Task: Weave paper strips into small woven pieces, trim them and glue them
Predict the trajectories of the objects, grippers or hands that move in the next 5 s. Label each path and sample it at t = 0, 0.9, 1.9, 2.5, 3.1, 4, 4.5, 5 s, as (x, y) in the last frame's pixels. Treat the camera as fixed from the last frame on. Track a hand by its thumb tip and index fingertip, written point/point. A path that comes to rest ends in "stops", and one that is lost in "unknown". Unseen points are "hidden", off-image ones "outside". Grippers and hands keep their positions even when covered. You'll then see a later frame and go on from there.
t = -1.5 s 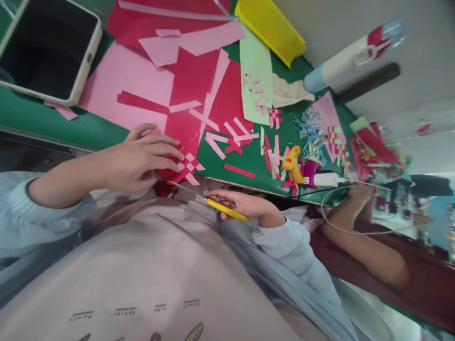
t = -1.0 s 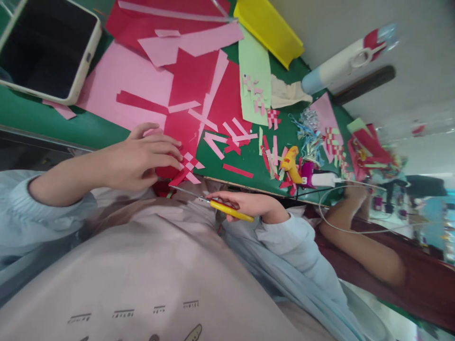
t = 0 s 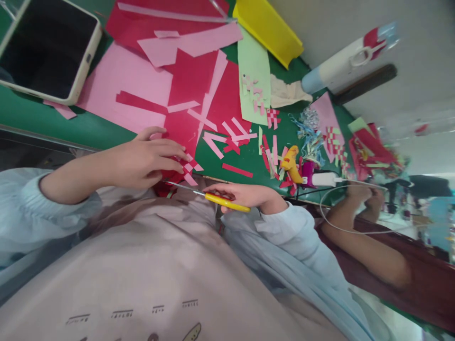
right hand: (216, 214)/(200, 192) (216, 210)/(199, 190) (214, 198)/(200, 189) (212, 199)/(201, 190) (209, 201)/(197, 190) (210, 198)/(200, 193) (211, 199)/(200, 193) (212, 208)/(200, 202)

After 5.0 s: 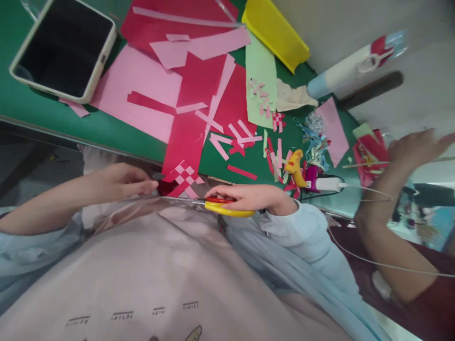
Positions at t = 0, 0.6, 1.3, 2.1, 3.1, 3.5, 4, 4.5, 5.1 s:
scissors with yellow and red handles: (210, 204) (214, 209) (216, 207) (219, 206) (245, 154) (238, 151) (243, 152) stops
red and pink woven paper piece: (188, 174) (185, 184) (187, 184) hidden (173, 163) (173, 166) (173, 166) (174, 174) (174, 174)
right hand: (217, 208)/(204, 202) (221, 214)/(207, 206) (225, 220)/(207, 207) (228, 214)/(213, 208) (247, 168)/(252, 151) (239, 162)/(246, 146) (191, 192)/(190, 196) (178, 192)/(184, 194) (192, 192)/(193, 185)

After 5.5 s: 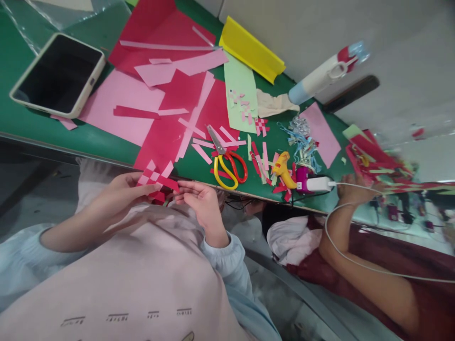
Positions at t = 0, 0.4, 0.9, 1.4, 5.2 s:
red and pink woven paper piece: (154, 177) (154, 179) (153, 188) (156, 176) (169, 158)
left hand: (161, 186)/(156, 185) (163, 188)/(160, 183) (170, 188)/(164, 187) (169, 174)/(161, 173) (187, 157)/(178, 158)
right hand: (182, 196)/(177, 183) (175, 190)/(177, 184) (186, 184)/(185, 179) (226, 173)/(230, 161) unknown

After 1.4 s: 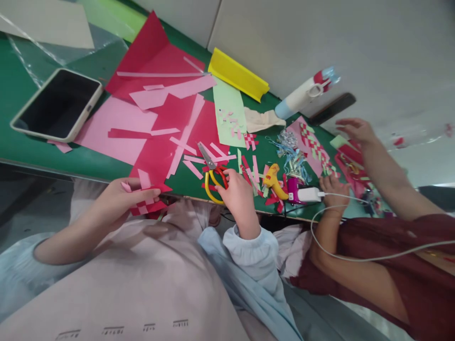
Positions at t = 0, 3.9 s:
red and pink woven paper piece: (146, 194) (159, 176)
left hand: (160, 192)/(152, 190) (177, 175)/(169, 176)

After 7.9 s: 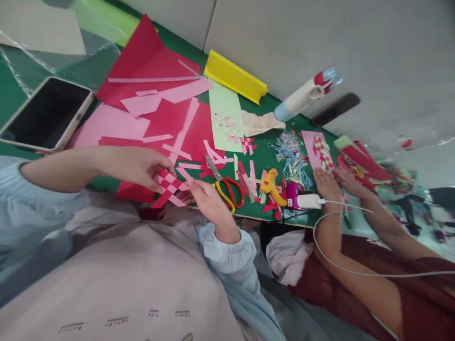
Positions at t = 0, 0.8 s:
left hand: (160, 189)/(168, 180) (174, 179)/(162, 181)
right hand: (184, 176)/(178, 192) (184, 178)/(180, 178)

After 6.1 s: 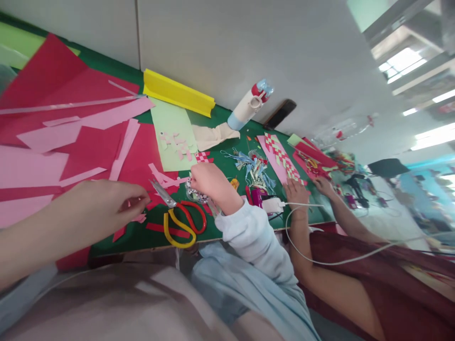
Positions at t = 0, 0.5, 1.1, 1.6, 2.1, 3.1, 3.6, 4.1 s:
small pale paper strip: (185, 180) (184, 178) (156, 183) (148, 194) (162, 203) (154, 193) (83, 244) (45, 275)
left hand: (146, 202)/(127, 207) (158, 195)/(155, 202) (153, 191)/(156, 189) (147, 198)/(141, 203) (160, 208)/(153, 211) (156, 198)/(152, 201) (77, 251)/(88, 251) (37, 283)/(51, 276)
right hand: (196, 178)/(193, 179) (188, 183)/(186, 184) (156, 188)/(157, 183) (137, 199)/(154, 192) (217, 190)/(217, 195) (174, 185)/(173, 187) (83, 247)/(79, 253) (41, 281)/(38, 289)

